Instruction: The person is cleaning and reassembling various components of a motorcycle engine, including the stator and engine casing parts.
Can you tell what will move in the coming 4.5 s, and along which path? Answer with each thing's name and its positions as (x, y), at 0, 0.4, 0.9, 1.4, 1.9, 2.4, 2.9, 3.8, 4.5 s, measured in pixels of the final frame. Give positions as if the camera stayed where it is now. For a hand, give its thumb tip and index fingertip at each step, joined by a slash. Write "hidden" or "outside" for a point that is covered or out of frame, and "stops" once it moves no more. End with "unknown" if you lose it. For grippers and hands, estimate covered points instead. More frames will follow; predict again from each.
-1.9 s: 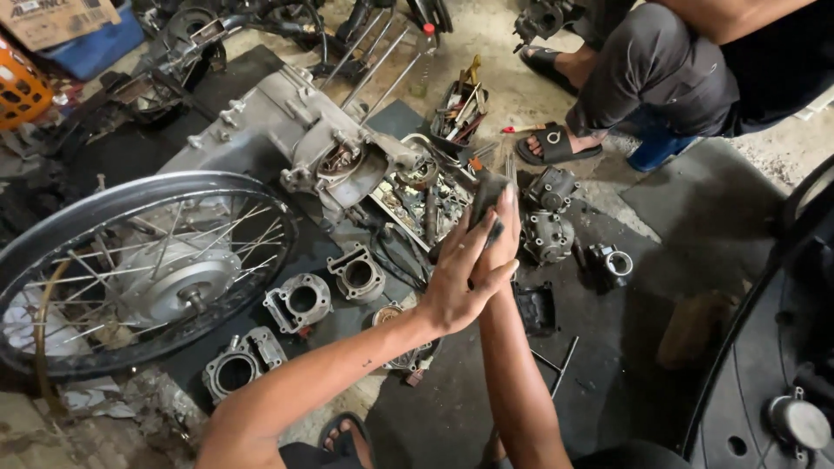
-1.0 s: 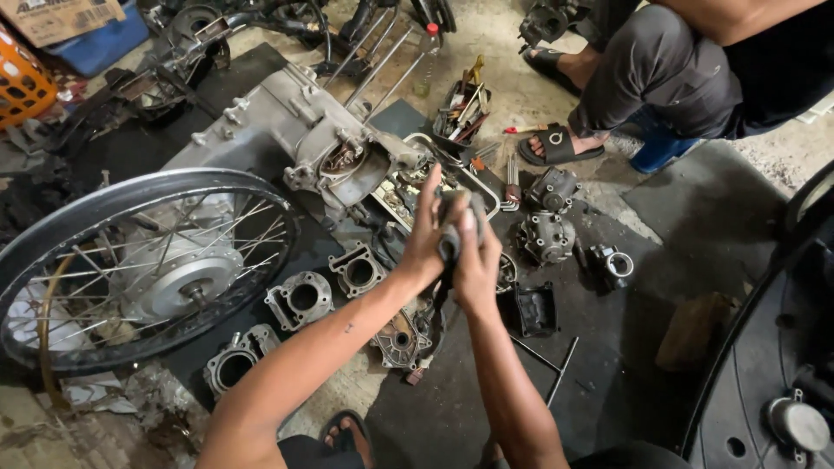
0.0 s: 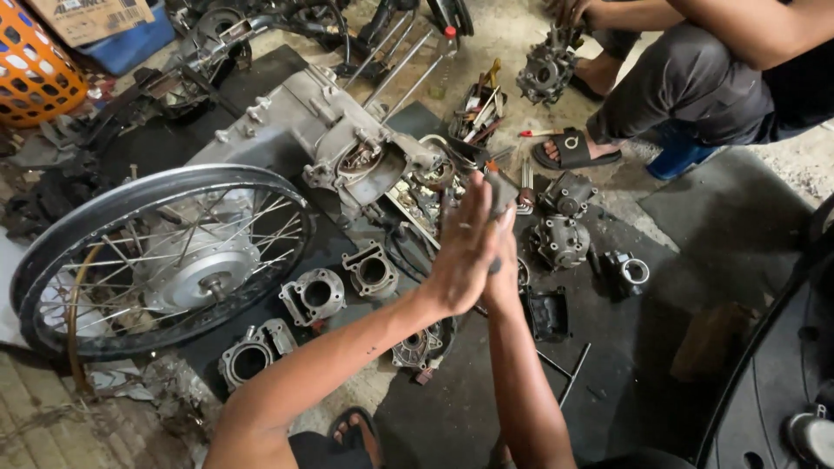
dirty gray and yellow rag: (499, 202) (508, 208) (443, 229) (471, 213) (486, 220) (462, 198) (481, 218) (477, 205) (480, 201)
left hand: (504, 235)/(501, 177) (526, 263)/(515, 192) (404, 164)/(440, 139) (497, 203)/(482, 176) (506, 220)/(488, 190) (467, 181)/(460, 176) (496, 208)/(486, 208) (490, 188)/(479, 191) (488, 173)/(480, 180)
right hand: (502, 205)/(500, 179) (519, 212)/(514, 182) (430, 249)/(425, 220) (531, 215)/(464, 189) (538, 223)/(514, 174) (496, 245)/(494, 190) (536, 250)/(534, 188) (510, 261)/(529, 193) (514, 265)/(527, 189)

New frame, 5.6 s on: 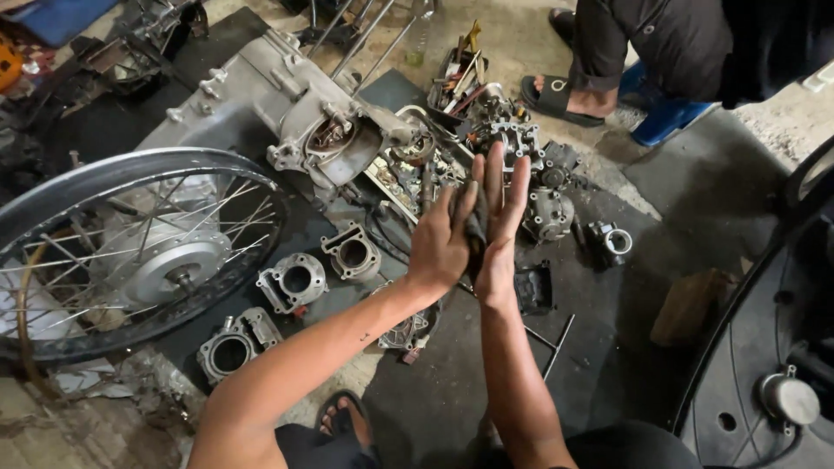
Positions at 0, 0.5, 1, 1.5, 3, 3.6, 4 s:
dirty gray and yellow rag: (470, 221) (427, 176) (435, 169) (495, 233) (509, 245) (484, 260) (478, 259)
left hand: (475, 210)/(482, 194) (418, 127)/(434, 147) (450, 143)/(444, 160) (512, 216)/(503, 224) (497, 256)/(509, 208) (499, 259)/(478, 286) (493, 202)/(523, 225)
right hand: (502, 247)/(527, 162) (566, 236)/(528, 167) (513, 271)/(497, 176) (611, 216)/(583, 150) (530, 229)/(518, 218) (529, 228)/(538, 206) (490, 208)/(496, 172)

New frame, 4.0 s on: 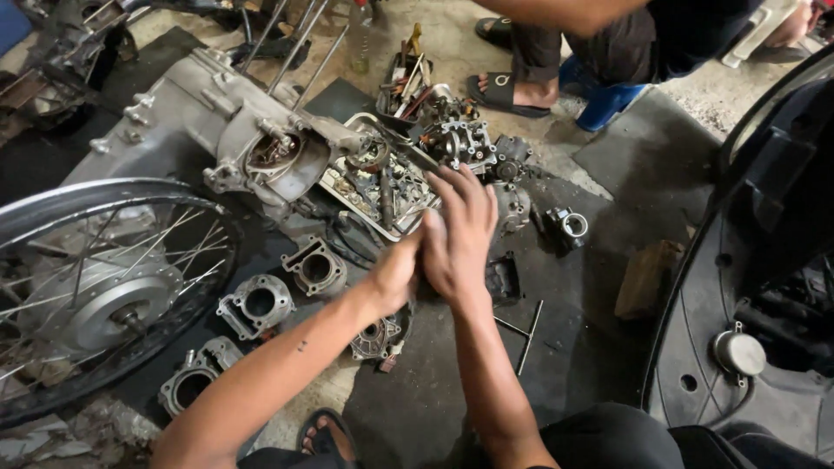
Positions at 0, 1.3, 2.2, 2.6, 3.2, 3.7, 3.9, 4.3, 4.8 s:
dirty gray and yellow rag: (422, 261) (442, 237) (401, 209) (436, 220) (356, 173) (416, 205) (434, 224) (402, 199) (433, 229)
left hand: (431, 203)/(465, 222) (449, 253)/(457, 290) (420, 222)/(447, 235) (449, 250)/(465, 256) (362, 173)/(381, 161) (436, 220)/(451, 212) (440, 237)/(456, 233) (398, 201)/(438, 198) (445, 254)/(461, 283)
right hand: (427, 209)/(429, 173) (507, 176)/(486, 143) (450, 189)/(420, 146) (502, 177)/(463, 145) (390, 237)/(366, 189) (466, 183)/(449, 146) (494, 174)/(483, 142) (454, 186)/(430, 144) (515, 155)/(489, 129)

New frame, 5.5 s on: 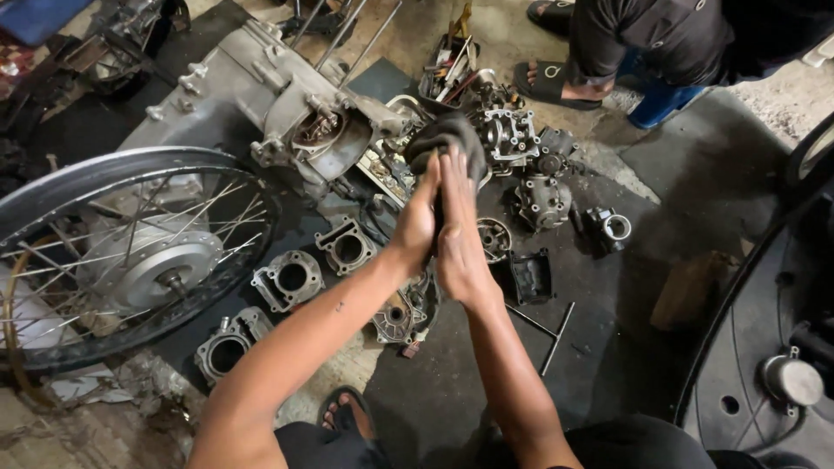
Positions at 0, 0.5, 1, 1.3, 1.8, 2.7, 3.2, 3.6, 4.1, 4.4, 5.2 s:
dirty gray and yellow rag: (446, 146) (487, 218) (479, 200) (425, 177) (407, 185) (481, 223) (552, 255) (520, 282) (538, 279) (538, 279) (545, 280)
left hand: (457, 192)/(484, 207) (501, 251)/(510, 284) (502, 218)/(516, 214) (447, 172)/(475, 167) (386, 154)/(416, 155) (512, 268)/(507, 250) (491, 262)/(479, 288) (449, 263)/(435, 287) (420, 263)/(409, 286) (401, 302)/(395, 303) (396, 297)/(391, 299)
right hand: (448, 236)/(440, 157) (574, 174)/(543, 119) (526, 183)/(521, 148) (462, 216)/(452, 151) (416, 249)/(405, 207) (516, 229)/(494, 212) (620, 203)/(580, 212) (536, 254)/(547, 258) (444, 275)/(451, 271) (437, 296)/(443, 284) (578, 259)/(572, 264)

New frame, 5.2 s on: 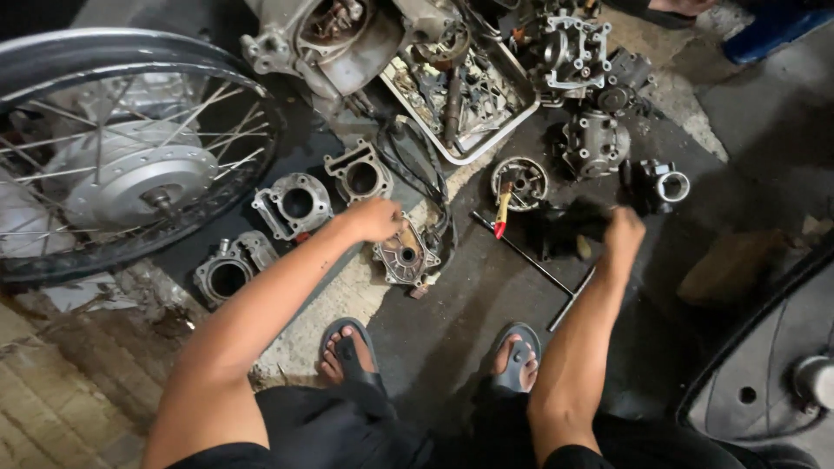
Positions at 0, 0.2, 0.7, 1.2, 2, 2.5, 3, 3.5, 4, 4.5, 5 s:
dirty gray and yellow rag: (573, 231) (590, 203) (444, 205) (477, 190) (449, 183) (437, 189) (475, 202) (477, 211) (465, 185) (471, 194) (482, 191)
left hand: (404, 229)/(397, 230) (442, 203)/(443, 175) (446, 194)/(444, 194) (483, 186)/(476, 158) (461, 172)/(452, 174) (418, 192)/(420, 171) (457, 219)/(467, 173) (444, 207)/(476, 170) (442, 206)/(438, 162) (443, 138)/(444, 155) (427, 161)/(425, 179)
right hand: (616, 210)/(608, 215) (616, 204)/(609, 193) (512, 184)/(503, 170) (475, 191)/(481, 155) (459, 195)/(469, 189) (469, 206)/(484, 175) (485, 171)/(476, 184) (482, 209)/(473, 192) (504, 199)/(509, 200) (486, 221)/(496, 184) (548, 159)/(545, 163)

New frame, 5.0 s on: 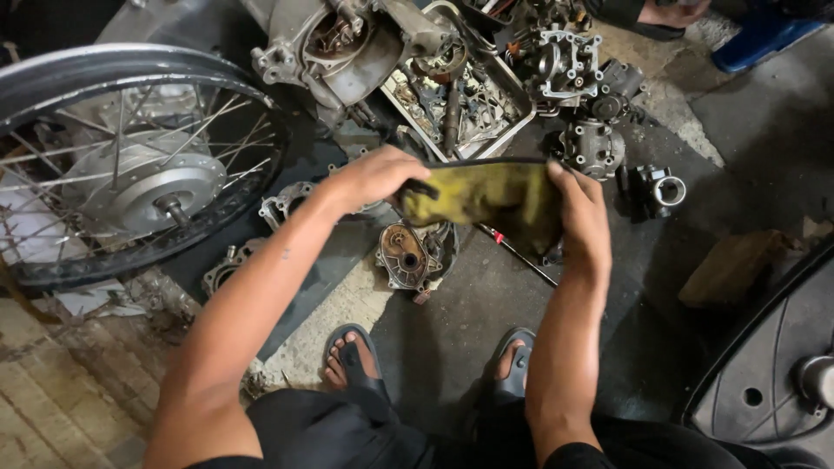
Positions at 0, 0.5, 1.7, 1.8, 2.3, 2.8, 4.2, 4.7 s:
dirty gray and yellow rag: (482, 199) (457, 162) (468, 209) (455, 219) (412, 234) (385, 255) (401, 272) (388, 268)
stator side engine cover with wires: (409, 257) (409, 257) (409, 257) (409, 257) (402, 255) (394, 249) (405, 259) (401, 258)
left hand: (428, 172)/(426, 189) (469, 176)/(470, 182) (471, 211)/(472, 190) (469, 205)/(470, 195) (386, 238)/(378, 234) (365, 231)/(370, 250) (379, 259)/(374, 267) (373, 260)/(376, 274)
right hand: (544, 169)/(542, 173) (431, 223)/(444, 184) (471, 213)/(477, 200) (465, 217)/(471, 190) (411, 234)/(414, 219) (384, 253)/(384, 245) (403, 280)/(398, 269) (387, 275)/(390, 262)

